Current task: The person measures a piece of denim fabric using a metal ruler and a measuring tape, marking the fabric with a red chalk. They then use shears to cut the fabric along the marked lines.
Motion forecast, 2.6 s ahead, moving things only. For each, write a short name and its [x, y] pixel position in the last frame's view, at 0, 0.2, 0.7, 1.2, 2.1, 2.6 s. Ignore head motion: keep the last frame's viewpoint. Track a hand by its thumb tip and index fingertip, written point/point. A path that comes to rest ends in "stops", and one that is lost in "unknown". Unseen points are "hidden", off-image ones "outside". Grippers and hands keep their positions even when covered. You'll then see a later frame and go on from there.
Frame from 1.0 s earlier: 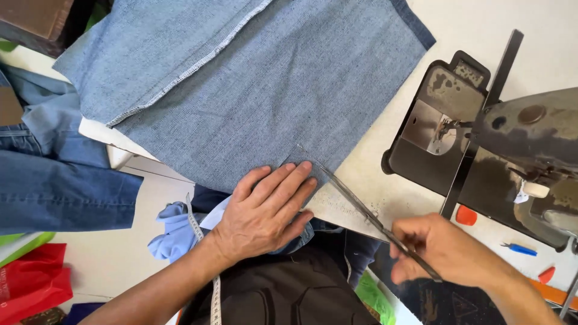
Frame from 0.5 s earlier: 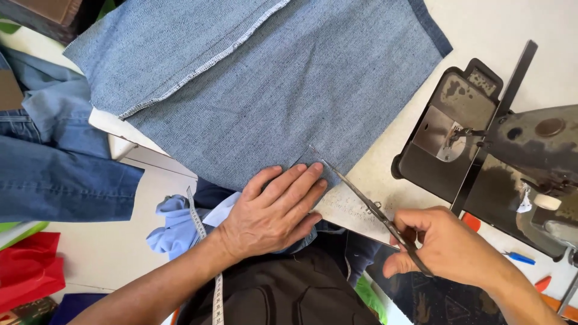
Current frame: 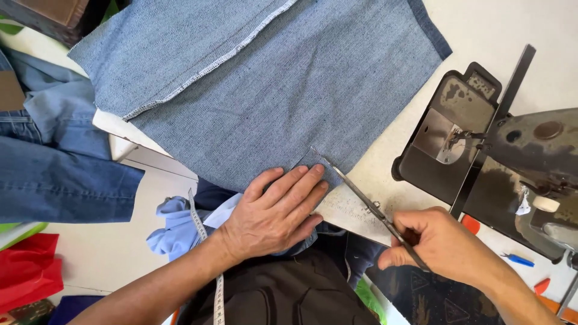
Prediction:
large metal shears: [376, 210] [373, 207] [372, 199] [378, 211] [371, 291] [354, 238]
light blue denim fabric piece: [269, 86] [269, 86] [269, 86] [282, 86] [251, 98] [251, 84]
left hand: [323, 216]/[326, 183] [322, 215]/[326, 182] [323, 215]/[328, 183] [330, 224]/[334, 194] [361, 175]/[374, 120] [350, 173]/[359, 115]
right hand: [373, 261]/[425, 238] [369, 260]/[419, 235] [370, 252]/[423, 229] [380, 260]/[426, 248] outside [343, 276]/[344, 285]

